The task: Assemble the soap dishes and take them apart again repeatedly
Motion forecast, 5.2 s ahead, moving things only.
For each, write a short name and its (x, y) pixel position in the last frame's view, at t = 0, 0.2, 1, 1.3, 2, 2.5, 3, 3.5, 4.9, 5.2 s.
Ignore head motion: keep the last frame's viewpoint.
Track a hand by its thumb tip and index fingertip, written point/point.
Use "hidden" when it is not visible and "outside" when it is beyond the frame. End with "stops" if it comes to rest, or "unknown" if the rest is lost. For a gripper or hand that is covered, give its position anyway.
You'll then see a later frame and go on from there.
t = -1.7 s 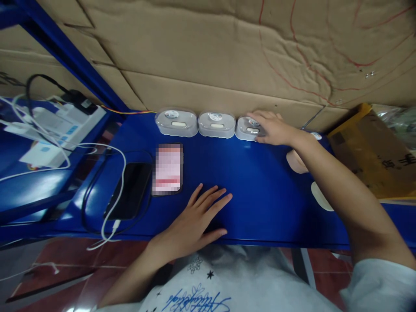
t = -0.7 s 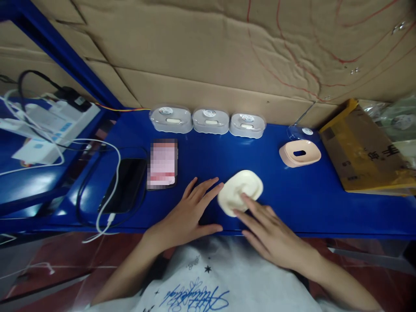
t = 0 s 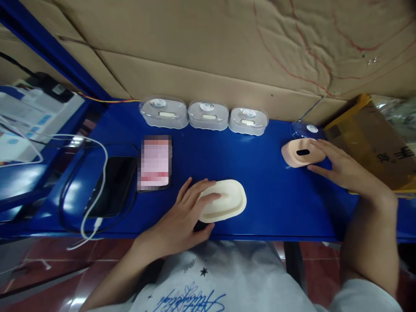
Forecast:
pink slotted soap dish insert: (303, 153) (291, 159) (258, 179) (224, 205) (227, 204) (227, 207) (227, 205) (228, 208) (223, 214) (220, 216)
clear soap dish lid with sticker: (306, 130) (306, 130) (306, 130) (306, 130) (306, 130) (306, 130) (306, 130) (306, 128) (227, 206) (225, 208)
left hand: (208, 217)/(220, 198) (211, 219)/(220, 198) (213, 218)/(216, 187) (217, 228)/(211, 183) (216, 223)/(219, 187) (218, 226)/(218, 185) (217, 223)/(219, 185) (216, 224)/(221, 186) (218, 226)/(209, 180) (220, 227)/(212, 180)
right hand: (309, 164)/(309, 142) (301, 169)/(295, 150) (268, 197)/(263, 163) (242, 218)/(231, 188) (238, 215)/(227, 186) (237, 220)/(229, 181) (240, 229)/(229, 184) (302, 133)/(309, 116) (229, 232)/(216, 191) (226, 234)/(213, 194)

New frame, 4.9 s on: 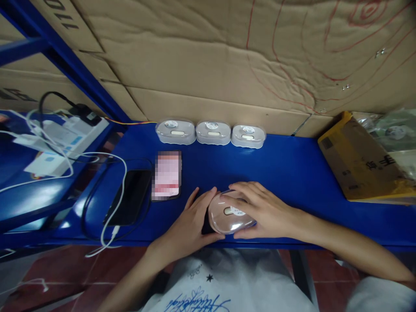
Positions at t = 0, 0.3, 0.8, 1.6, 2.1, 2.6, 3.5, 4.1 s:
right hand: (234, 238)/(222, 199) (232, 241)/(219, 202) (232, 238)/(222, 198) (233, 238)/(221, 198) (231, 236)/(221, 197) (230, 239)/(220, 202) (235, 241)/(222, 199) (232, 229)/(221, 194)

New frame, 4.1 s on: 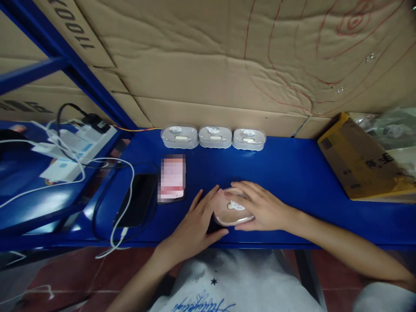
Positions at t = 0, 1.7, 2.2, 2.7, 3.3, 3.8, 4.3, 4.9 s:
pink slotted soap dish insert: (232, 210) (282, 142) stops
clear soap dish lid with sticker: (233, 208) (283, 139) stops
gray slotted soap dish insert: (180, 138) (180, 138) (180, 138) (180, 138) (180, 138) (181, 138) (178, 135) (245, 208)
clear soap dish lid with sticker: (179, 134) (179, 134) (179, 134) (179, 134) (179, 134) (181, 134) (177, 131) (245, 205)
left hand: (226, 229)/(223, 191) (223, 226)/(233, 205) (223, 226)/(232, 206) (223, 226)/(233, 206) (207, 172)/(211, 154) (181, 148)/(181, 125) (182, 142)/(174, 122) (237, 220)/(246, 191)

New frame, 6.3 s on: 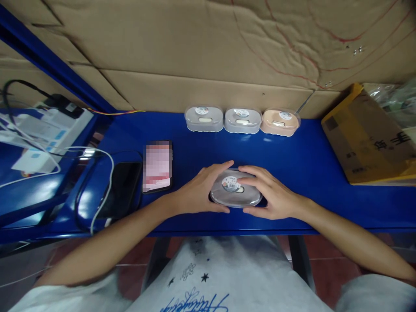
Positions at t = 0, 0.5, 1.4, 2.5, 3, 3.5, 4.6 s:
gray slotted soap dish insert: (235, 190) (237, 191) (231, 191) (235, 182) (240, 175) hidden (239, 180)
clear soap dish lid with sticker: (235, 187) (240, 187) (248, 159) stops
cream soap dish base: hidden hidden (231, 189) (234, 181) (246, 185) (251, 189) (238, 210)
left hand: (230, 216)/(233, 162) (228, 218)/(227, 155) (221, 210)/(235, 173) (228, 213)/(238, 168) (229, 203)/(239, 166) unknown
right hand: (244, 209)/(236, 182) (249, 209)/(244, 179) (253, 177)/(251, 155) (251, 213)/(249, 156) (254, 198)/(255, 153) (258, 222)/(266, 164) (278, 171)/(266, 158)

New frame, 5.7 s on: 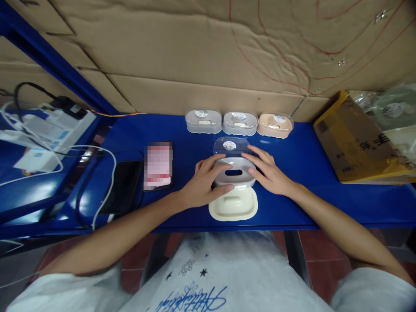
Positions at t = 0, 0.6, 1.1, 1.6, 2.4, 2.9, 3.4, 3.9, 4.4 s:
gray slotted soap dish insert: (234, 172) (239, 169) (232, 168) (214, 165) (211, 166) (210, 166) (209, 173) (206, 163) (203, 141)
clear soap dish lid with sticker: (231, 146) (231, 146) (231, 146) (231, 146) (231, 146) (231, 146) (231, 146) (201, 138) (201, 120)
cream soap dish base: (233, 205) (233, 205) (233, 205) (233, 205) (233, 205) (233, 205) (233, 205) (210, 195) (205, 168)
gray slotted soap dish insert: (203, 122) (203, 122) (203, 122) (203, 122) (203, 122) (201, 121) (201, 124) (205, 102) (256, 186)
clear soap dish lid with sticker: (203, 119) (203, 119) (203, 119) (201, 116) (204, 102) (201, 117) (201, 121) (205, 100) (256, 184)
left hand: (231, 186)/(232, 168) (235, 198)/(236, 162) (232, 198)/(241, 172) (228, 182)/(226, 160) (223, 184)/(220, 164) (220, 185)/(219, 165) (220, 194)/(220, 172) (217, 182)/(216, 161) (209, 156)/(214, 139)
right hand: (249, 170)/(240, 154) (257, 166)/(246, 156) (242, 166)/(237, 152) (213, 137)/(210, 119) (204, 123)/(200, 95) (203, 132)/(196, 110) (205, 136)/(196, 114) (216, 127)/(206, 91) (265, 204)/(251, 173)

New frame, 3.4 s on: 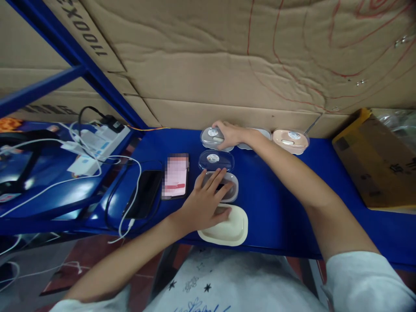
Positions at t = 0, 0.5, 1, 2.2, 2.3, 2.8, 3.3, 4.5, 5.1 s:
gray slotted soap dish insert: (222, 186) (219, 176) (217, 155) stops
clear soap dish lid with sticker: (216, 160) (217, 153) (218, 136) stops
cream soap dish base: (224, 225) (222, 210) (218, 182) (222, 184) stops
gray slotted soap dish insert: (217, 140) (223, 125) (269, 206) (264, 227) (266, 221) (260, 206) (309, 166) (322, 168) (322, 168)
clear soap dish lid with sticker: (216, 136) (222, 120) (269, 203) (276, 177) stops
cream soap dish base: hidden hidden hidden (262, 225) (264, 220) (261, 210) (262, 223) (265, 216) (265, 216)
gray soap dish with cream base: (257, 139) (257, 139) (257, 139) (257, 139) (257, 139) (257, 139) (257, 139) (244, 137) (237, 186)
clear soap dish lid with sticker: (259, 134) (259, 134) (259, 134) (259, 134) (259, 134) (259, 134) (259, 134) (249, 133) (291, 174)
left hand: (232, 209)/(232, 186) (229, 196)/(229, 175) (222, 169)/(228, 153) (249, 245)/(264, 209) (254, 246)/(261, 202) (256, 234)/(245, 183) (252, 243)/(265, 206) (245, 201)/(238, 169) (236, 204)/(242, 180)
right hand: (219, 150)/(213, 129) (231, 144)/(223, 112) (278, 226)/(264, 191) (277, 206)/(270, 176) (277, 234)/(263, 190) (267, 235)/(257, 201) (305, 178)/(311, 156) (244, 157)/(247, 122) (284, 197)/(299, 156)

